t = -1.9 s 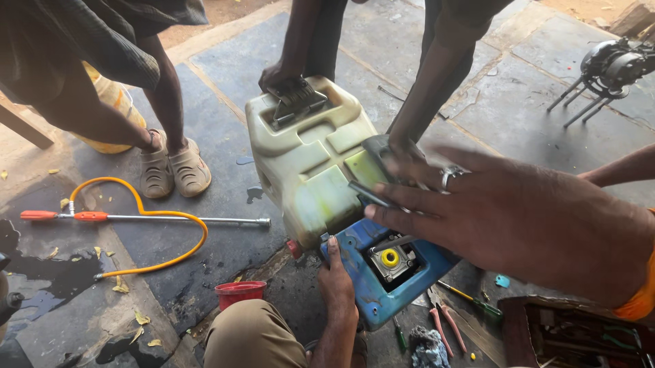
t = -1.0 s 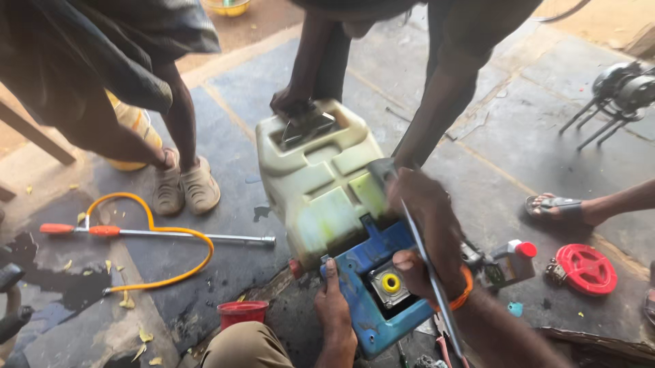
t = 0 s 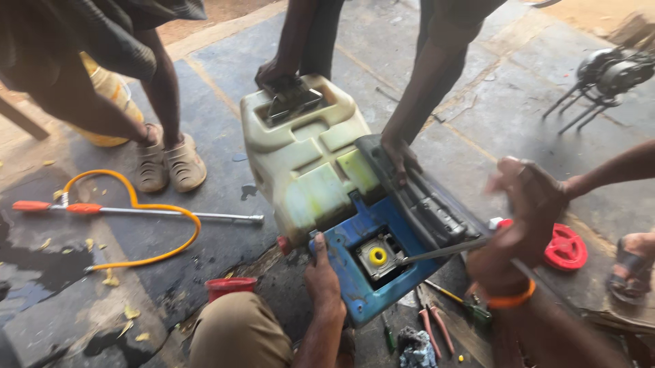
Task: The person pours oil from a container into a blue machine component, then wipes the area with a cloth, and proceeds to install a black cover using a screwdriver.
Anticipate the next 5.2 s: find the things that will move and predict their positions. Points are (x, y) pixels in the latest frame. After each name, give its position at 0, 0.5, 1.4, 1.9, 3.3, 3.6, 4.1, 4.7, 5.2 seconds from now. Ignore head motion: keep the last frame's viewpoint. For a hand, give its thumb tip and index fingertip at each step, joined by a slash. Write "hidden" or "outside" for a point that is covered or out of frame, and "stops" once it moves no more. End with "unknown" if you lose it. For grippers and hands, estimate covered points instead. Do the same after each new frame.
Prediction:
T-handle socket wrench: (483, 243) (479, 245) (503, 264) (463, 271) (456, 266) (436, 255) (435, 250) (432, 265) (382, 283)
right hand: (501, 229)/(479, 177) (468, 279)/(475, 241) (574, 236)/(489, 265) (499, 212)/(462, 205) (404, 240)/(378, 245) (416, 216)/(399, 173) (435, 220)/(428, 175) (466, 240)/(442, 152) (418, 307)/(393, 282)

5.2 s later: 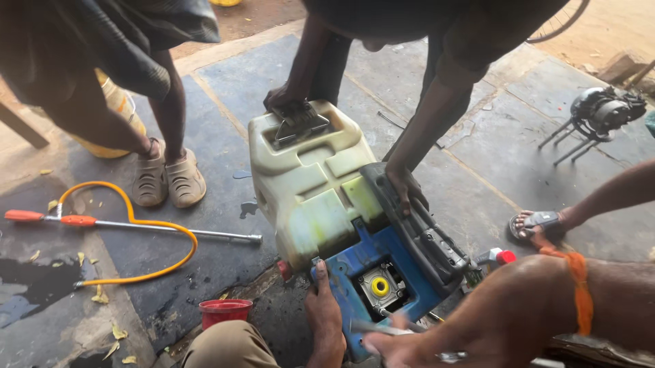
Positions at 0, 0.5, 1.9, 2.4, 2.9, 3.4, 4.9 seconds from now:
T-handle socket wrench: (394, 331) (418, 310) (460, 231) (459, 222) (458, 223) (449, 219) (480, 270)
right hand: (431, 360)/(406, 331) (432, 351)/(425, 311) (521, 196)/(455, 208) (488, 165)/(424, 146) (442, 182)/(449, 144) (465, 170)/(460, 133) (429, 276)/(443, 238)

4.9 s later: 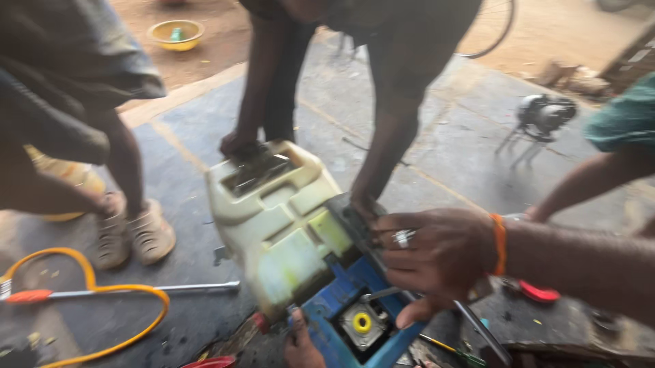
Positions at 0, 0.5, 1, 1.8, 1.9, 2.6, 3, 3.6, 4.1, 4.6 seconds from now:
T-handle socket wrench: (453, 298) (427, 335) outside (465, 349) (453, 365) stops
left hand: (297, 311)/(307, 319) (299, 315)/(310, 326) (298, 310)/(304, 312) (289, 306)/(307, 310) (287, 306)/(306, 310) (275, 308)/(294, 312) (276, 307)/(296, 311) (258, 314)/(280, 309) (234, 326)/(270, 297) (249, 322)/(255, 304)
right hand: (402, 322)/(410, 272) (402, 265)/(417, 261) outside/(611, 259) (461, 304)/(451, 317) (473, 292)/(458, 299) (434, 242)/(423, 255) (446, 318)/(446, 318) outside/(386, 349) outside outside

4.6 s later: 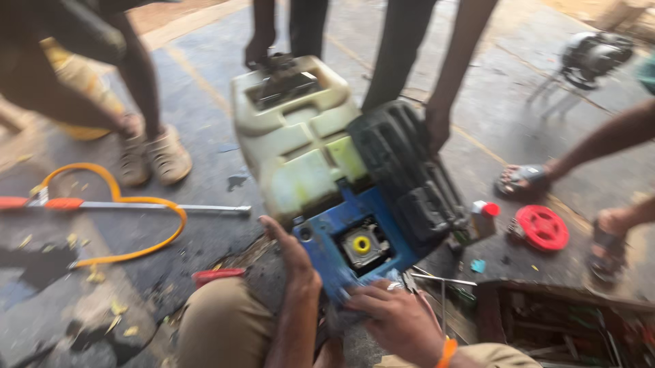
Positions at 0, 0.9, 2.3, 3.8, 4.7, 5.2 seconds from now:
blue stained cloth: (358, 305) (442, 213) (465, 246) (310, 229) (435, 309) (379, 350)
left hand: (265, 225)/(271, 220) (301, 216)/(315, 224) (297, 216)/(307, 230) (279, 220)/(311, 220) (277, 219)/(291, 219) (287, 212)/(295, 223)
right hand: (372, 322)/(354, 305) (431, 231)/(427, 219) (497, 240)/(488, 226) (326, 249)/(318, 237) (443, 293)/(436, 293) (358, 318)/(373, 296)

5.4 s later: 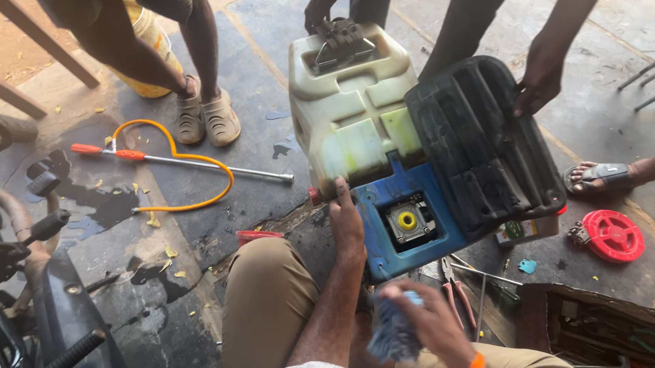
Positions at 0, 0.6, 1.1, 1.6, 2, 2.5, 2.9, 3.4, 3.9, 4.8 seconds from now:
white sprayer tank with blue base: (366, 135) (367, 134) (368, 139) (362, 135) (364, 134) (369, 135) (390, 128) (415, 125) (427, 124) (422, 126)
black ribbed cover: (483, 145) (483, 145) (459, 164) (419, 197) (415, 195) (407, 189) (405, 195) (436, 196) (458, 199) (489, 207)
blue stained cloth: (394, 327) (469, 306) stops
left hand: (339, 182)/(342, 196) (333, 185)/(341, 193) (328, 187)/(354, 191) (334, 161)/(345, 181) (339, 174)/(338, 196) (350, 176)/(350, 202) (359, 186)/(369, 218) (392, 195)/(376, 197) (412, 203)/(395, 198) (440, 247)/(435, 244)
right hand: (392, 297)/(382, 300) (515, 237)/(507, 242) (479, 217)/(500, 199) (384, 296)/(388, 256) (459, 141)/(475, 144) (442, 148)/(463, 163) (466, 160)/(476, 179) (489, 168)/(505, 172) (423, 242)/(433, 234) (442, 254)/(446, 242)

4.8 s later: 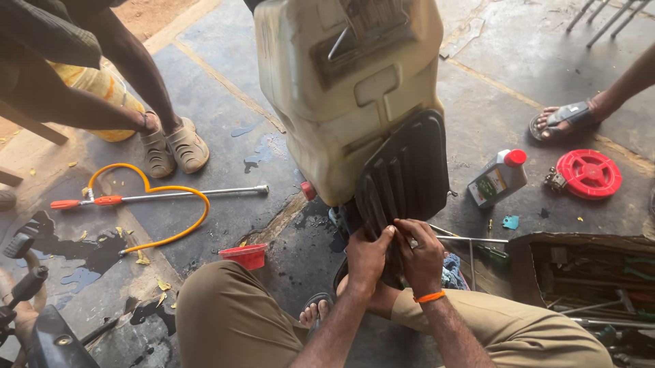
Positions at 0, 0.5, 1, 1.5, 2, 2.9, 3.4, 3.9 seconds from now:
black ribbed cover: (405, 179) (399, 171) (399, 170) (393, 167) (391, 167) (394, 171) (395, 173) (400, 172)
left hand: (390, 227)/(388, 225) (384, 219)/(384, 216) (382, 218)/(381, 215) (378, 217)/(381, 219) (380, 219)/(384, 221) stops
right hand: (396, 233)/(397, 221) (393, 223)/(396, 214) (389, 223)/(391, 212) (389, 222)/(391, 215) (389, 220)/(394, 216) (384, 226)/(390, 219) (390, 224)/(396, 222) (390, 233)/(390, 221)

